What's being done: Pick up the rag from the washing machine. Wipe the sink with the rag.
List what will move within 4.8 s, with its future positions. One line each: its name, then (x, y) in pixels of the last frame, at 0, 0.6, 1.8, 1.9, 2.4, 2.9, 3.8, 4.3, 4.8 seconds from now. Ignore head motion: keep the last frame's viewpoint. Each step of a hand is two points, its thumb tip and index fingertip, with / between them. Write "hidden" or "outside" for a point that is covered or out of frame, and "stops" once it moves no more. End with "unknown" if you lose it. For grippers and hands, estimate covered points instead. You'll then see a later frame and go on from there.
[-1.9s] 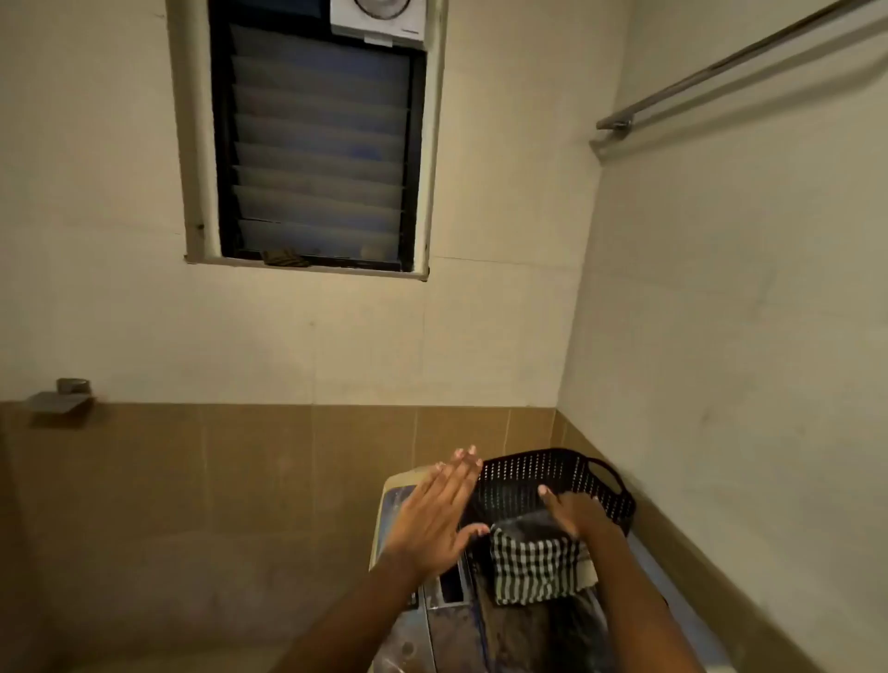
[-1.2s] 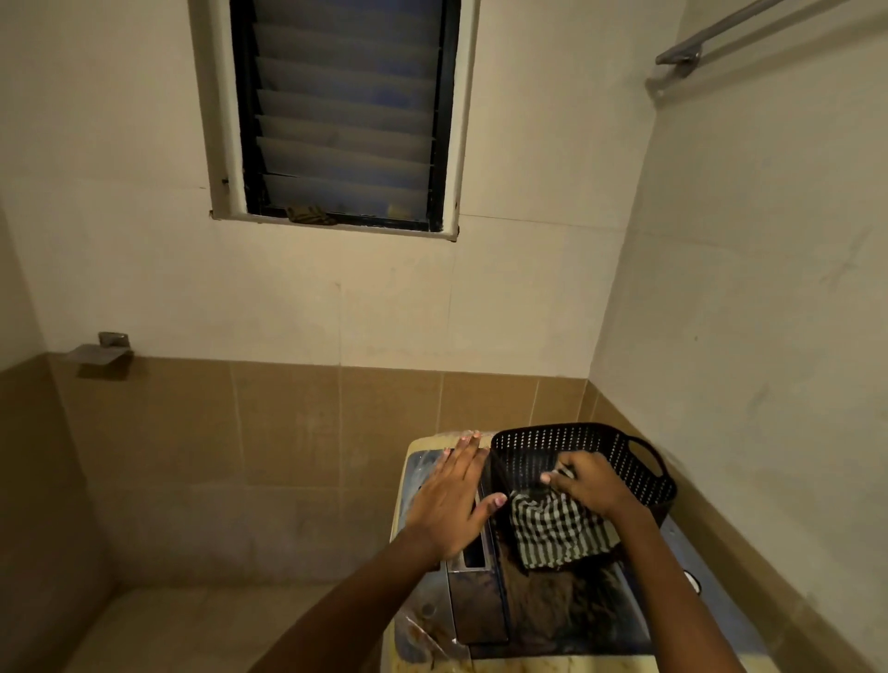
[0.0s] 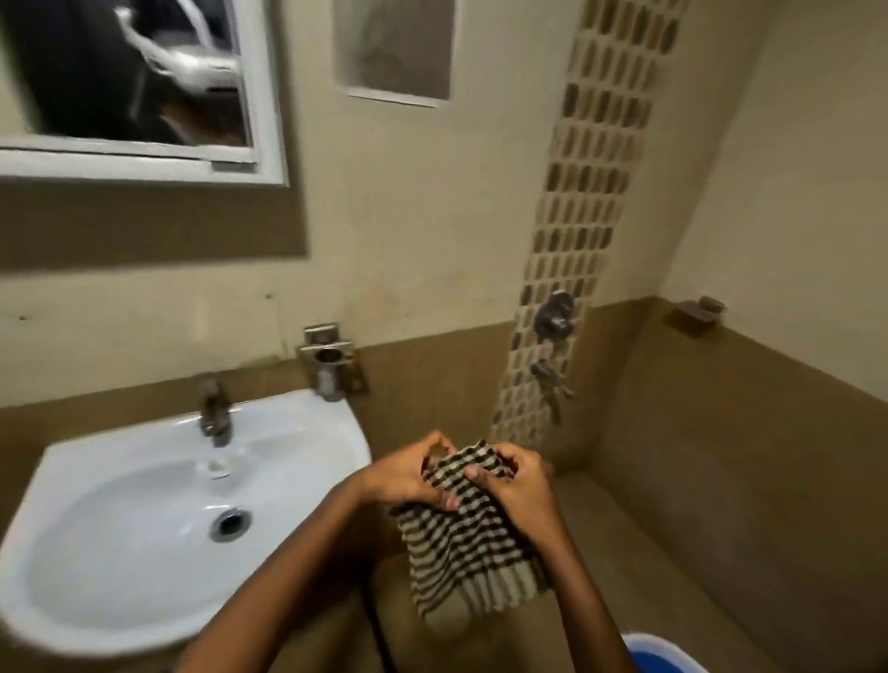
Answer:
black and cream checkered rag: (466, 538) (322, 492) (295, 417) (270, 426) (258, 444) (190, 443) (88, 613) (141, 606) (286, 531)
left hand: (454, 508)/(456, 466) (283, 467)/(285, 466) (215, 436)/(228, 430) (199, 436)/(211, 428) (121, 441)/(119, 434) (79, 466)/(69, 452) (64, 492)/(52, 484) (104, 528)/(90, 512) (125, 535)/(129, 555)
right hand: (468, 474)/(474, 467) (356, 437)/(362, 438) (257, 416)/(284, 399) (216, 446)/(237, 421) (232, 474)/(237, 451) (165, 451)/(180, 418) (49, 652)/(60, 597) (95, 630)/(104, 610) (262, 563)/(257, 549)

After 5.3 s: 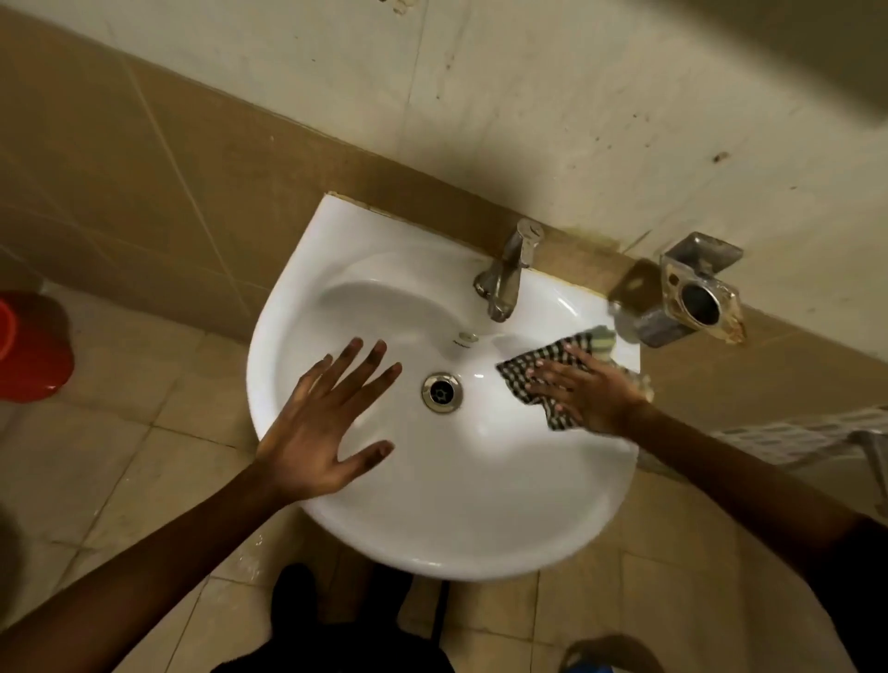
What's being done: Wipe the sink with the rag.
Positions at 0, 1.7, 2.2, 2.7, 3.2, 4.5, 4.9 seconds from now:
black and cream checkered rag: (558, 375) hidden hidden (434, 411) (422, 377) (528, 419) (451, 518)
left hand: (394, 438)/(396, 361) (378, 408)/(358, 328) (377, 404)/(358, 326) (381, 406)/(359, 330) (378, 404)/(355, 329) (381, 404)/(360, 331) (383, 413)/(368, 338)

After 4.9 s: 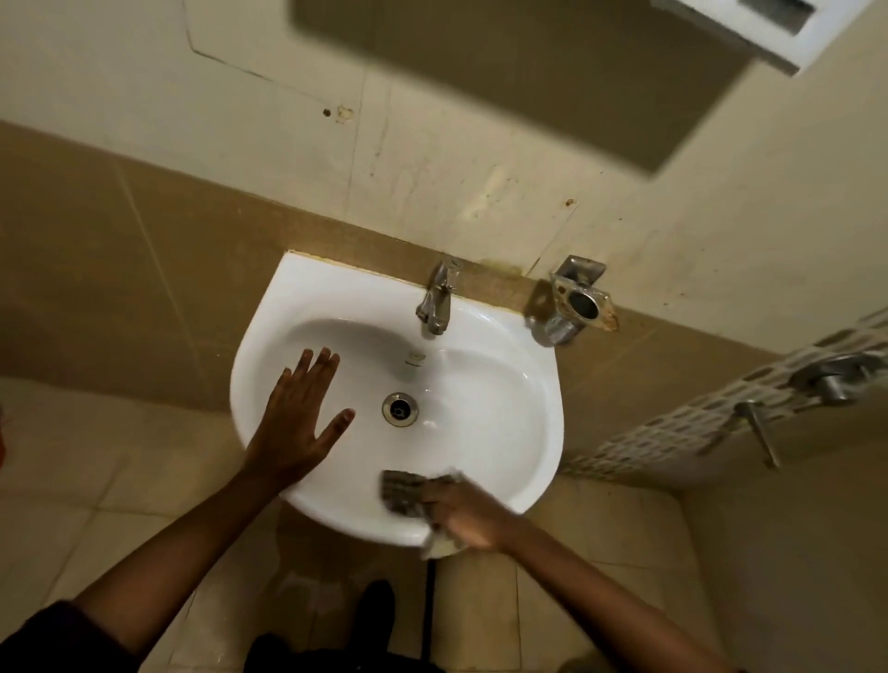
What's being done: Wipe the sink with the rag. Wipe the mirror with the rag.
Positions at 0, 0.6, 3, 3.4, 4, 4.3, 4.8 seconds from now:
black and cream checkered rag: (419, 502) (359, 512) (716, 72) hidden hidden hidden hidden
left hand: (353, 408)/(334, 354) (359, 417)/(355, 379) outside unknown
right hand: (420, 506)/(405, 492) (388, 491)/(373, 477) unknown

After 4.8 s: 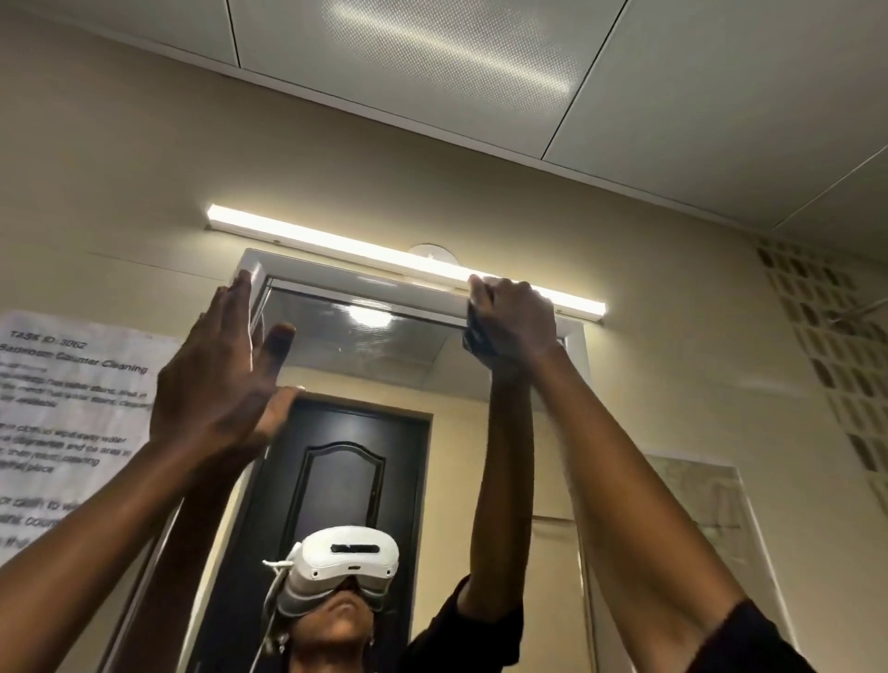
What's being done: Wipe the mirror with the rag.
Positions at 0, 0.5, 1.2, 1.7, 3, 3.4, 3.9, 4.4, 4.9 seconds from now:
black and cream checkered rag: (483, 330) (537, 360) (578, 399) (328, 284) (394, 286) (318, 308) (374, 380) (558, 429) (324, 517)
left hand: (290, 327)/(242, 267) (283, 320)/(240, 268) (286, 318)/(236, 266) (269, 320)/(226, 259) (194, 319)/(201, 288) (247, 364)/(207, 304) (227, 358)/(202, 311) (215, 369)/(210, 316) (230, 368)/(208, 318)
right hand: (475, 278)/(480, 293) (547, 321)/(558, 307) (552, 423)/(567, 370) (312, 326)/(294, 281) (381, 317)/(378, 272) (302, 340)/(289, 294) (319, 432)/(335, 367) (517, 448)/(546, 397) (284, 612)/(290, 511)

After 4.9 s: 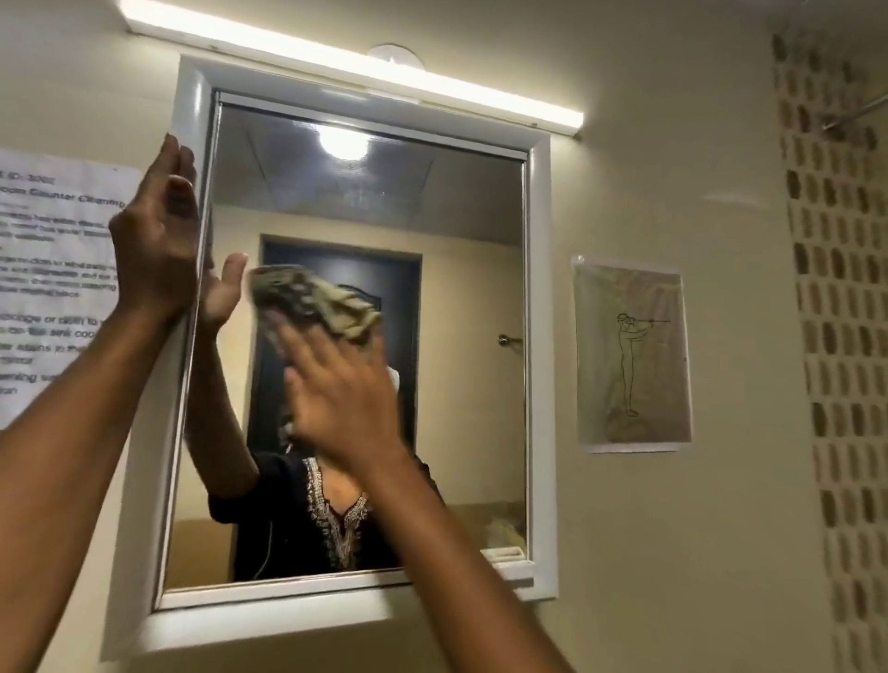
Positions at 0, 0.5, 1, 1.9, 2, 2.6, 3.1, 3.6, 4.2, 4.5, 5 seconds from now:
black and cream checkered rag: (316, 312) (408, 390) (510, 307) (398, 471) (515, 473) (441, 371) (521, 408) (453, 534) (171, 576) (296, 628) (525, 602)
left hand: (203, 188)/(166, 138) (213, 203)/(171, 144) (184, 193)/(163, 143) (220, 190)/(191, 147) (232, 199)/(207, 153) (298, 466)/(249, 410) (291, 488)/(248, 426) (292, 493)/(260, 427) (149, 461)/(146, 409) (205, 458)/(171, 422) (391, 577)/(375, 500)
right hand: (298, 375)/(288, 309) (351, 442)/(378, 379) (457, 313)/(498, 275) (358, 529)/(380, 459) (456, 496)/(503, 452) (416, 427)/(417, 371) (502, 458)/(497, 405) (454, 585)/(433, 555) (155, 644)/(116, 636) (350, 618)/(320, 611) (547, 607)/(528, 602)

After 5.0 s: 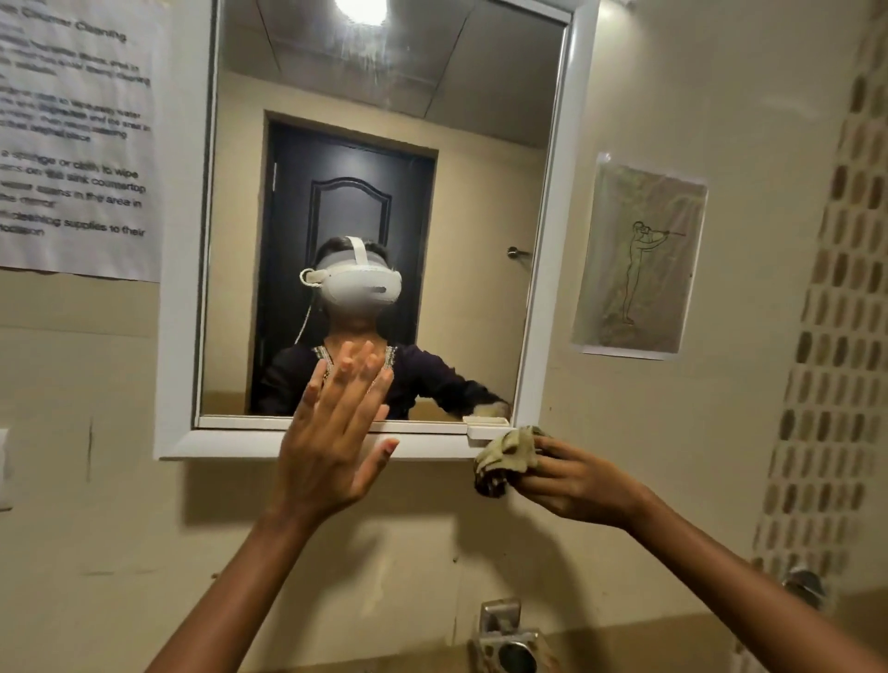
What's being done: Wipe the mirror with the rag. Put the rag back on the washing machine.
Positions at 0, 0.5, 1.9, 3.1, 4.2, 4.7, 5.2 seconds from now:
black and cream checkered rag: (505, 459) (550, 215) (126, 212) outside outside hidden hidden
left hand: (394, 422)/(384, 358) (399, 414)/(373, 351) (45, 440)/outside outside outside unknown
right hand: (523, 464)/(507, 459) (522, 239)/(555, 192) (154, 275)/(130, 239) (403, 620)/(390, 619) outside unknown

